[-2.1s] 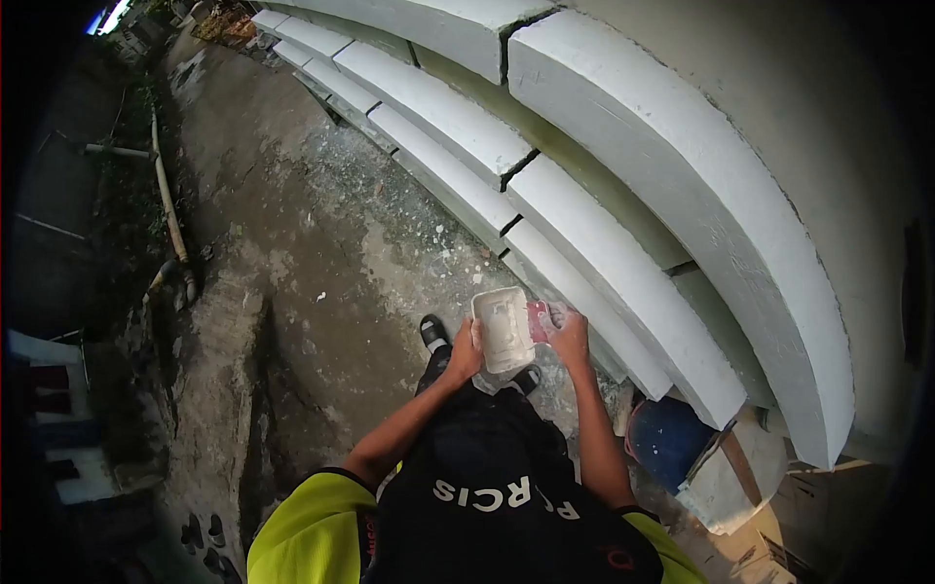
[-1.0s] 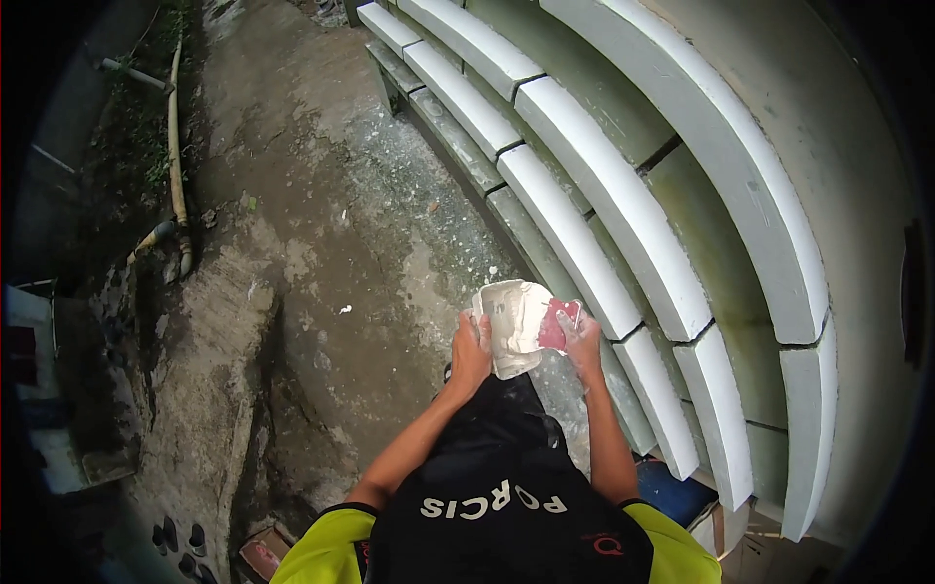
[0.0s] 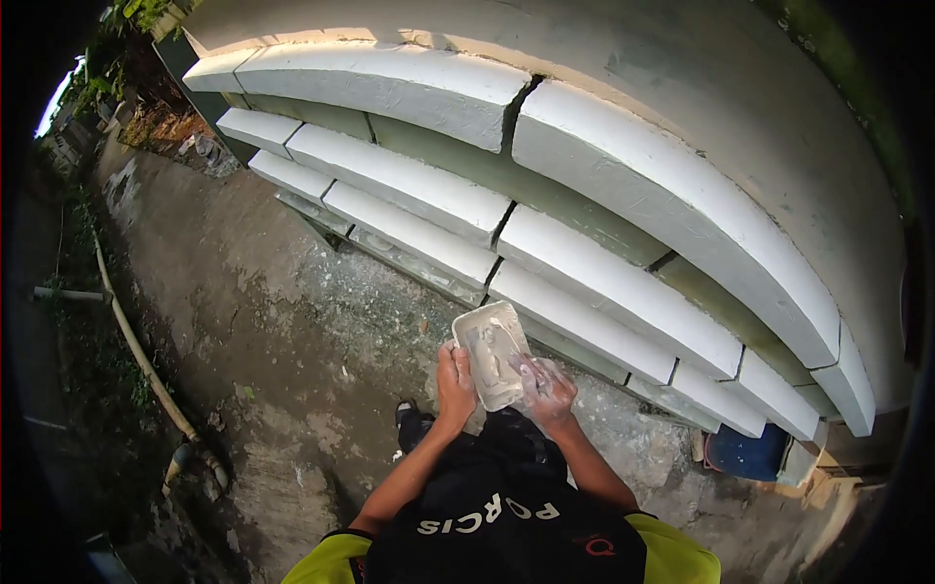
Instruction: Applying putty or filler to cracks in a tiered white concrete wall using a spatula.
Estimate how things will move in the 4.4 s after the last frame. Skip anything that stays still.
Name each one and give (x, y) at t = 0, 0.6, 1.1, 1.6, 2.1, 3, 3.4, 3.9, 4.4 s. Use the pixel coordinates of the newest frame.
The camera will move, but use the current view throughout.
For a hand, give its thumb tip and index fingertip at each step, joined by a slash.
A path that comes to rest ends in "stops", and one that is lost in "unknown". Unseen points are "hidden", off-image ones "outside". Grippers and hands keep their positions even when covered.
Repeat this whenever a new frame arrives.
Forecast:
white plastic putty tray: (492, 355) (457, 378) (447, 356) (435, 335) (405, 299) (400, 295) (408, 298) (416, 296) (416, 296)
red putty spatula: (519, 365) (494, 388) (593, 340) (709, 278) (542, 22) (695, 64) (630, 51) outside (481, 19)
left hand: (458, 351)/(462, 345) (421, 362)/(431, 362) (410, 337)/(425, 343) (403, 316)/(414, 321) (381, 273)/(395, 280) (374, 266)/(388, 275) (382, 266)/(397, 275) stops
right hand: (524, 368)/(517, 362) (503, 402)/(507, 392) (588, 373)/(610, 349) (702, 307)/(727, 299) (524, 55)/(544, 26) (658, 88)/(682, 77) (592, 109)/(650, 55) (517, 68)/(542, 11) (458, 65)/(485, 10)

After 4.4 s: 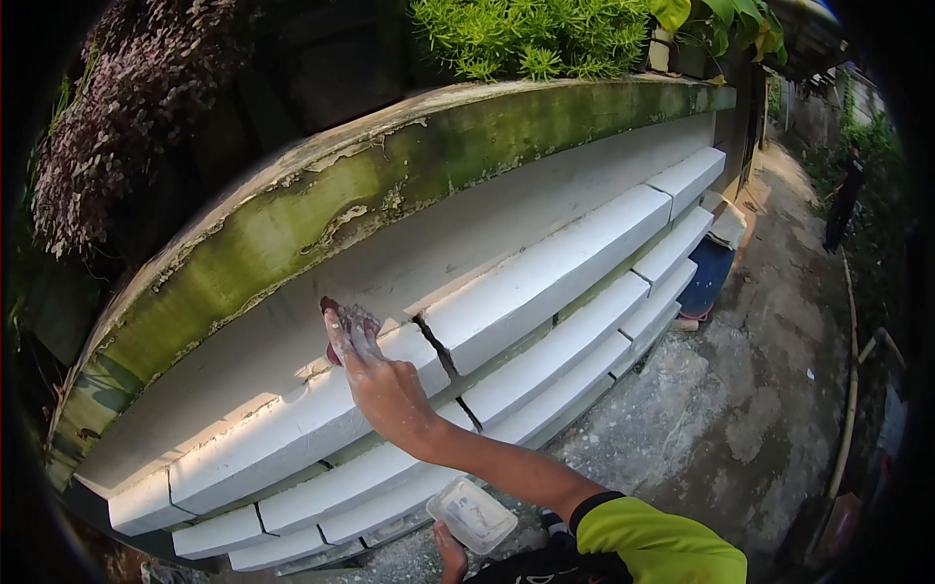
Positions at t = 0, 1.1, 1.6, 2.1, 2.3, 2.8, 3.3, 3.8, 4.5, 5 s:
red putty spatula: (351, 321) (455, 242) (519, 262) (499, 274) (502, 265) (486, 251) (488, 240) (525, 254) (523, 262) (512, 252)
right hand: (368, 365)/(352, 313) (434, 291)/(443, 258) (521, 281)/(535, 255) (521, 251)/(518, 253) (521, 250)/(514, 252) (489, 250)/(501, 246) (497, 231)/(505, 227) (539, 253)/(543, 244) (542, 250)/(538, 224) (528, 235)/(529, 226)

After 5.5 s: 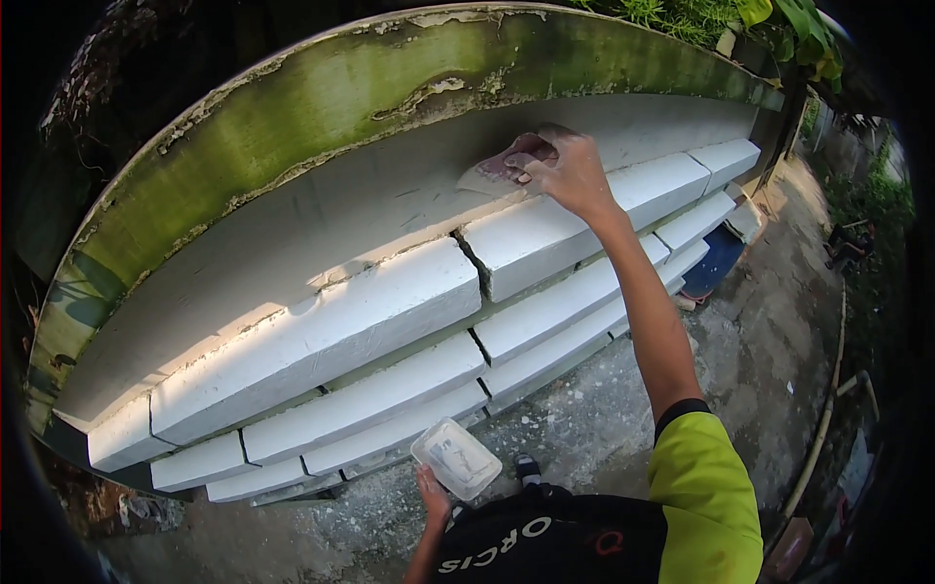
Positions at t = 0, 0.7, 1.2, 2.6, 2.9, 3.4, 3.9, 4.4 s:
red putty spatula: (507, 165) (527, 143) (555, 151) (537, 152) (528, 146) (546, 150) (554, 146) (634, 153)
right hand: (522, 163)/(525, 152) (544, 139)/(555, 123) (574, 154)/(580, 137) (564, 155)/(556, 132) (552, 147)/(549, 120) (557, 145)/(563, 129) (562, 134)/(578, 136) (657, 149)/(655, 148)

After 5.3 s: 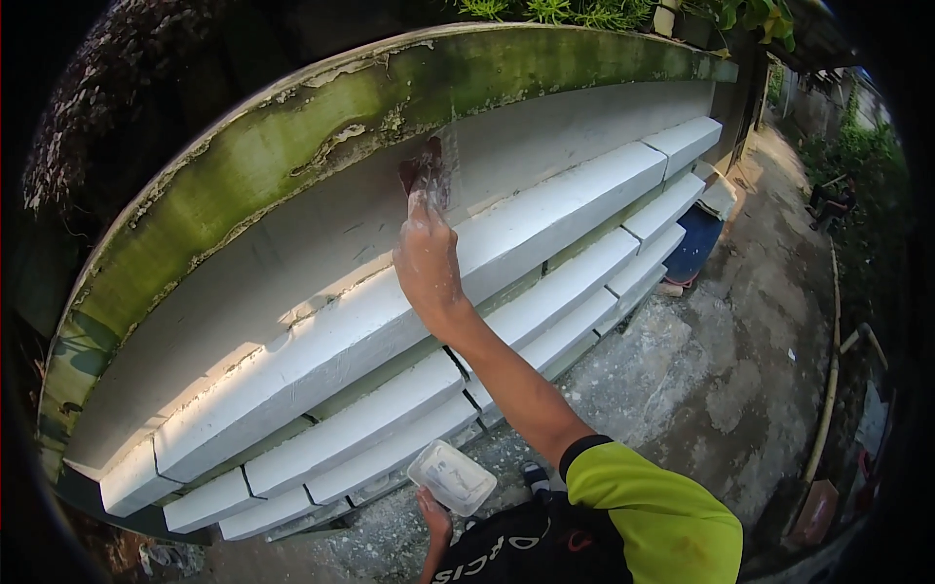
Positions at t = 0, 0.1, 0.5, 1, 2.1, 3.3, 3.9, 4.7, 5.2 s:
white plastic putty tray: (451, 477) (450, 478) (448, 482) (451, 479) (448, 476) (447, 447) (447, 447) (437, 473) (423, 491)
red putty spatula: (430, 171) (420, 177) (450, 165) (469, 154) (349, 312) (472, 425) (474, 426) (502, 302) (289, 255)
left hand: (419, 488)/(430, 482) (418, 490)/(428, 482) (416, 494)/(425, 486) (418, 492)/(425, 481) (416, 491)/(427, 485) (420, 458)/(421, 455) (420, 463)/(421, 456) (409, 491)/(410, 483) (395, 511)/(396, 502)
right hand: (421, 234)/(424, 191) (431, 243)/(438, 188) (435, 227)/(441, 178) (453, 227)/(466, 168) (380, 364)/(379, 330) (488, 424)/(481, 406) (490, 428)/(485, 410) (514, 338)/(529, 288) (303, 311)/(290, 249)

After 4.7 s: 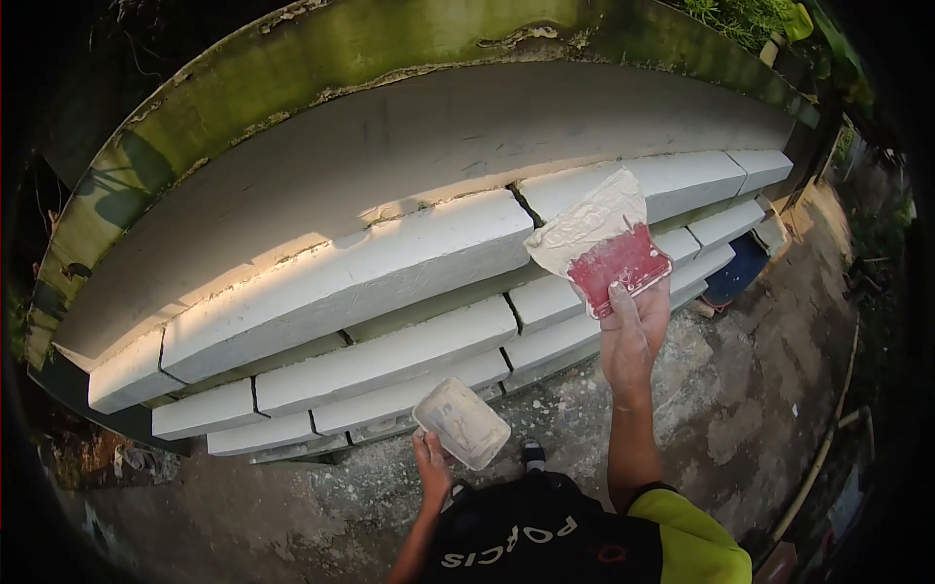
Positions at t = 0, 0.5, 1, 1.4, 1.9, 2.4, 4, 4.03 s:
white plastic putty tray: (462, 423) (441, 439) (415, 447) (416, 449) (402, 446) (397, 439) (418, 442) (419, 442)
red putty spatula: (605, 250) (403, 143) (445, 143) (518, 131) (538, 144) (508, 139) (380, 131) (354, 145)
left hand: (429, 436)/(430, 428) (407, 455)/(408, 446) (383, 462)/(385, 452) (383, 462)/(386, 454) (372, 461)/(375, 453) (366, 456)/(371, 447) (383, 461)/(399, 452) (382, 461)/(398, 451)
right hand: (611, 286)/(630, 244) (397, 208)/(411, 136) (440, 208)/(458, 149) (484, 179)/(511, 136) (505, 190)/(529, 148) (485, 196)/(513, 146) (404, 198)/(389, 140) (386, 205)/(361, 148)

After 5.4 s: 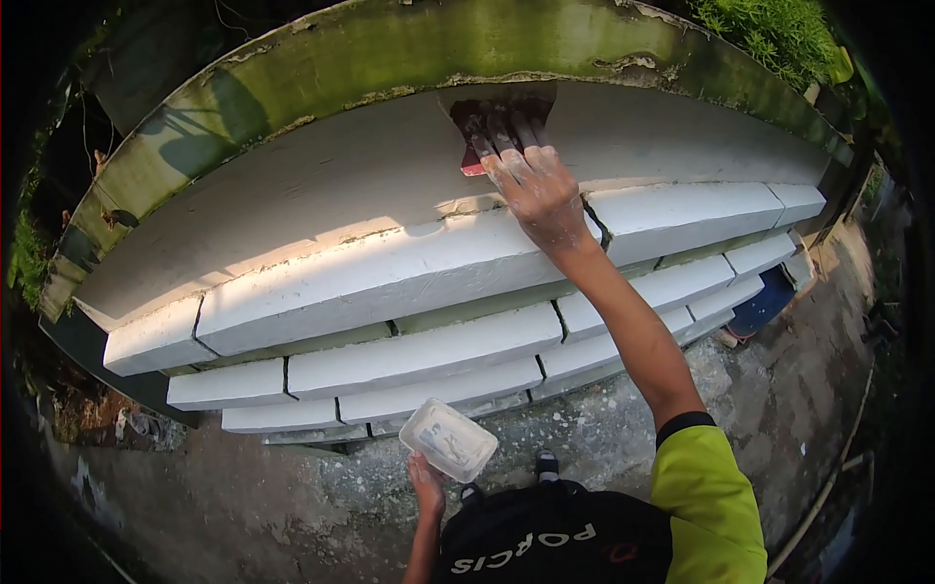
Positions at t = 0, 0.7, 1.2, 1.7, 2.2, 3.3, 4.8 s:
white plastic putty tray: (447, 439) (440, 442) (432, 452) (448, 418) (478, 422) (472, 441) (435, 451)
red putty spatula: (497, 124) (523, 123) (582, 130) (458, 371) (486, 426) (611, 273) (622, 149)
left hand: (416, 455)/(421, 447) (408, 457)/(416, 448) (399, 467)/(411, 457) (410, 435)/(414, 423) (443, 436)/(444, 422) (439, 457)/(441, 449) (406, 466)/(408, 455)
right hand: (501, 177)/(483, 150) (505, 171)/(507, 134) (570, 173)/(587, 135) (500, 388)/(507, 360) (511, 441)/(506, 422) (615, 328)/(631, 284) (610, 209)/(607, 162)

